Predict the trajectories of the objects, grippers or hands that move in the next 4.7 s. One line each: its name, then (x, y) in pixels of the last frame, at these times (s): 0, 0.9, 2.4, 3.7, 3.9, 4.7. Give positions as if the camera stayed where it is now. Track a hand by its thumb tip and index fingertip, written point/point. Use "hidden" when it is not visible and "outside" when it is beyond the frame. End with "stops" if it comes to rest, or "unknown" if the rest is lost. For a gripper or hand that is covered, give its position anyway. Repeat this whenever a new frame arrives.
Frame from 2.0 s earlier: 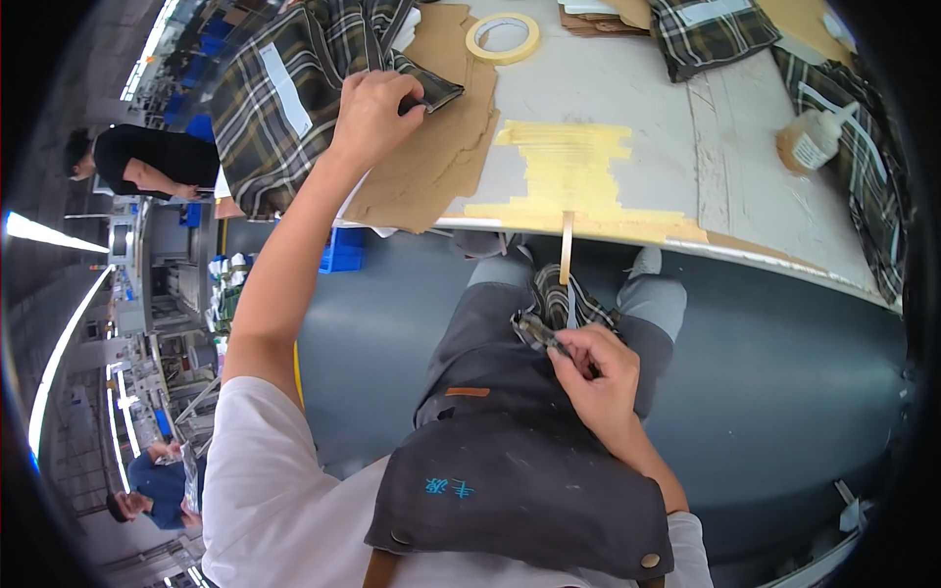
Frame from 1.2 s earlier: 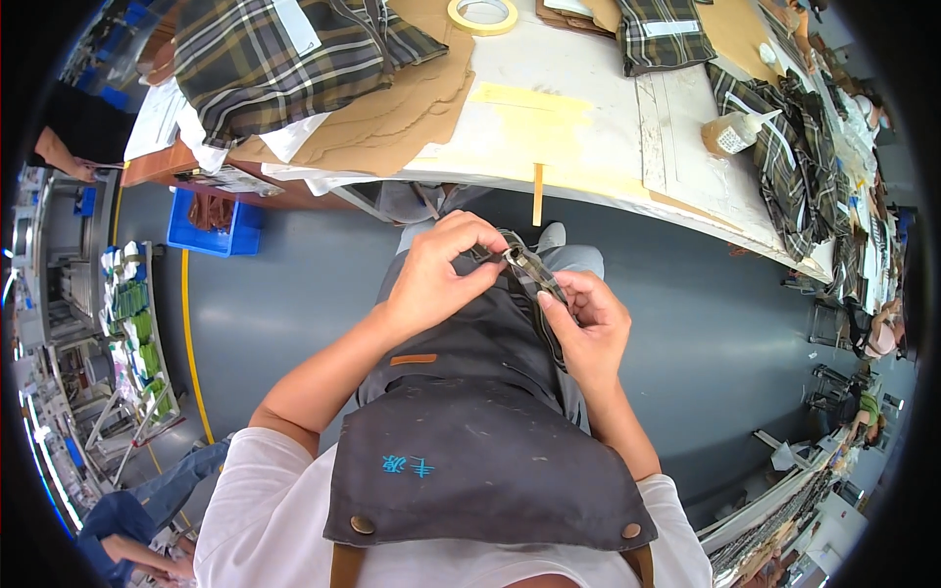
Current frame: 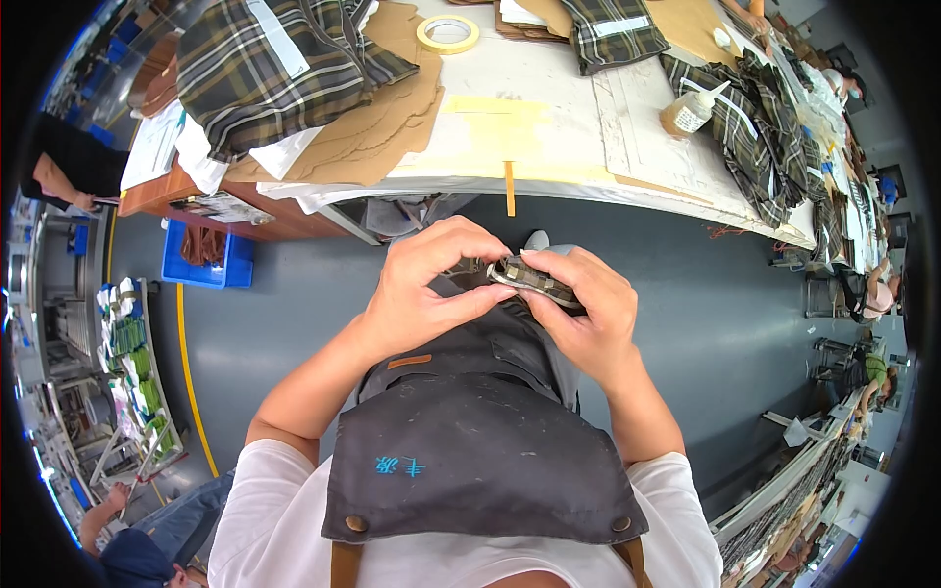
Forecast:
small plaid fabric pouch: (522, 279) (511, 282) (516, 250) (564, 268) (577, 268) (453, 244)
large plaid fabric bag with white label: (276, 73) (276, 73) (254, 42) (273, 66) stops
left hand: (502, 292)/(499, 253) (485, 283)/(496, 264) (325, 29)/(322, 26) (489, 280)/(488, 237) (494, 267)/(498, 229) (449, 273)/(472, 230)
right hand: (528, 291)/(533, 254) (516, 296)/(526, 275) (519, 276)/(526, 259) (609, 243)/(628, 208) (652, 244)/(665, 209) (502, 268)/(505, 252)

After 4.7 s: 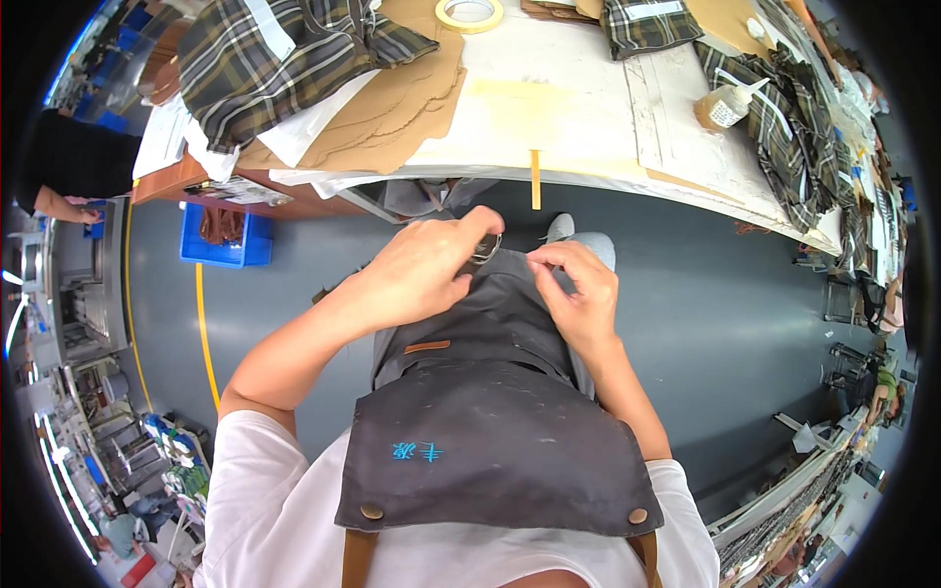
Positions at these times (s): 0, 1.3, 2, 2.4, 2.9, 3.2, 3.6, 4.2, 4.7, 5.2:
small plaid fabric pouch: (479, 250) (495, 269) (506, 268) (516, 253) (505, 266) (502, 263) (511, 261) (520, 277) (523, 279) (531, 288)
left hand: (475, 280)/(501, 236) (456, 266)/(464, 252) (469, 298)/(471, 285) (480, 284)/(508, 249) (507, 247)/(506, 240) (516, 240)/(521, 243) (515, 212)/(523, 215) (517, 215)/(523, 219) (528, 219)/(537, 221) (538, 222)/(548, 222)
right hand: (530, 273)/(534, 258) (535, 258)/(525, 241) (548, 275)/(505, 235) (539, 277)/(512, 238) (547, 248)/(539, 226) (538, 240)/(541, 231) (504, 282)/(526, 298) (542, 314)/(553, 306) (538, 319)/(551, 308) (546, 320)/(559, 300)

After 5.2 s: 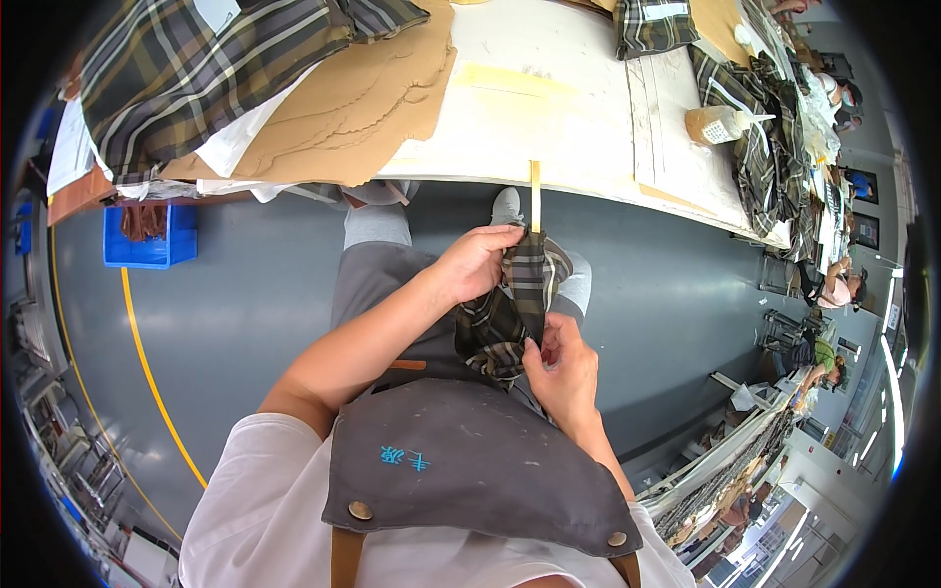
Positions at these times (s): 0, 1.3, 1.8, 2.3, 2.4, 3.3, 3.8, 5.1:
small plaid fabric pouch: (510, 304) (511, 303) (511, 287) (522, 283) (523, 283) (519, 284) (517, 282) (524, 289)
left hand: (515, 230)/(525, 230) (517, 372)/(544, 368) (501, 264)/(513, 276) (510, 240)/(522, 253) (511, 238)/(525, 252) (523, 224)/(535, 225) (520, 222)/(533, 221) (526, 241)/(538, 240)
right hand: (529, 340)/(543, 319) (561, 362)/(565, 347) (541, 311)/(548, 305) (551, 298)/(557, 300) (550, 298)/(558, 301) (544, 286)/(550, 293) (542, 283)/(549, 290) (544, 300)/(552, 307)

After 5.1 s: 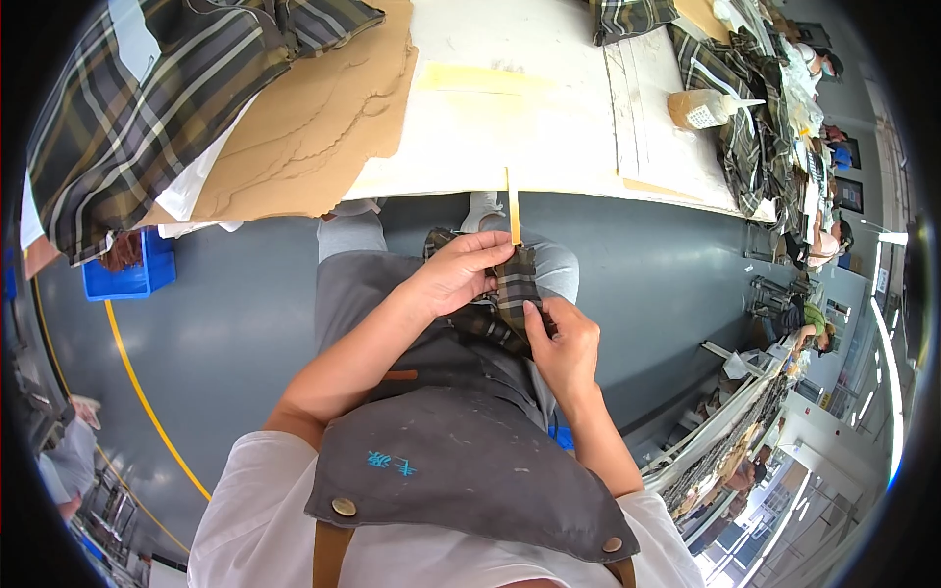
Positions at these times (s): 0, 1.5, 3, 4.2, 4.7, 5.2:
small plaid fabric pouch: (507, 295) (496, 278) (497, 275) (495, 277) (498, 269) (516, 265)
left hand: (506, 246)/(518, 242) (488, 257)/(502, 233) (500, 232)/(509, 229) (508, 240)/(518, 237) (509, 253)/(516, 233) (499, 258)/(522, 229)
right hand: (529, 307)/(537, 313) (524, 277)/(534, 279) (519, 261)/(532, 251) (531, 251)/(539, 249) (525, 274)/(532, 266) (520, 283)/(530, 270)

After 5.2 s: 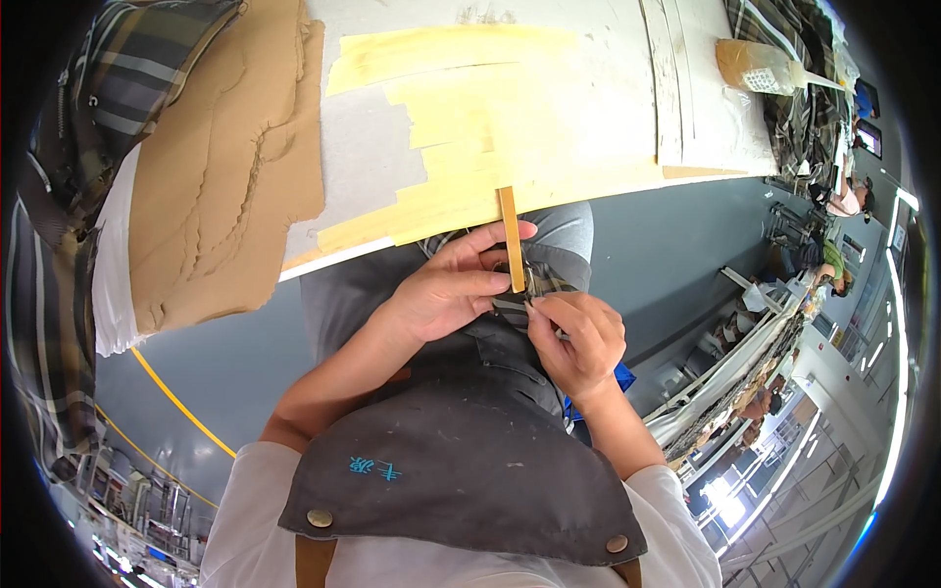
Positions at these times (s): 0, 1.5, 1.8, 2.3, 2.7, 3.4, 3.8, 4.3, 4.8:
small plaid fabric pouch: (526, 287) (506, 291) (509, 288) (505, 281) (503, 258) (498, 282) (506, 280) (505, 280) (515, 287)
left hand: (504, 281)/(531, 229) (489, 277)/(506, 242) (492, 279)/(508, 238) (486, 259)/(500, 224) (472, 222)/(488, 197) (499, 223)/(520, 201) (504, 222)/(526, 213) (503, 204)/(520, 211) (499, 204)/(514, 196)
right hand: (532, 305)/(544, 302) (525, 305)/(540, 305) (529, 299)/(543, 297) (523, 291)/(536, 287) (514, 267)/(541, 253) (516, 295)/(536, 284) (528, 286)/(545, 276) (513, 283)/(532, 275) (529, 263)/(542, 256)

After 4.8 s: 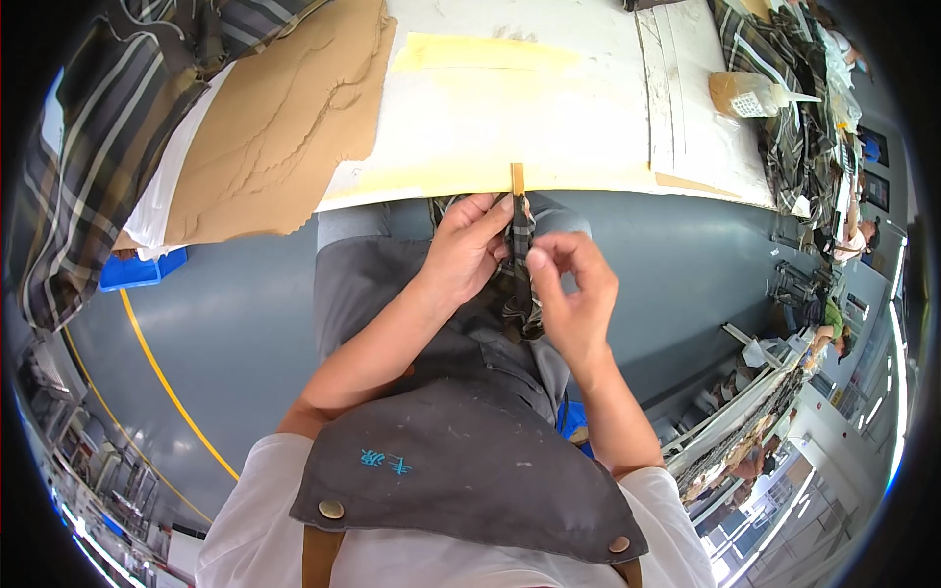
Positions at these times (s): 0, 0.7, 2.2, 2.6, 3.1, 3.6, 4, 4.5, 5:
right hand: (528, 254)/(540, 248) (532, 207)/(531, 204) (576, 214)/(565, 221) (535, 217)/(528, 215) (533, 219)/(535, 216) (526, 215)/(533, 219) stops

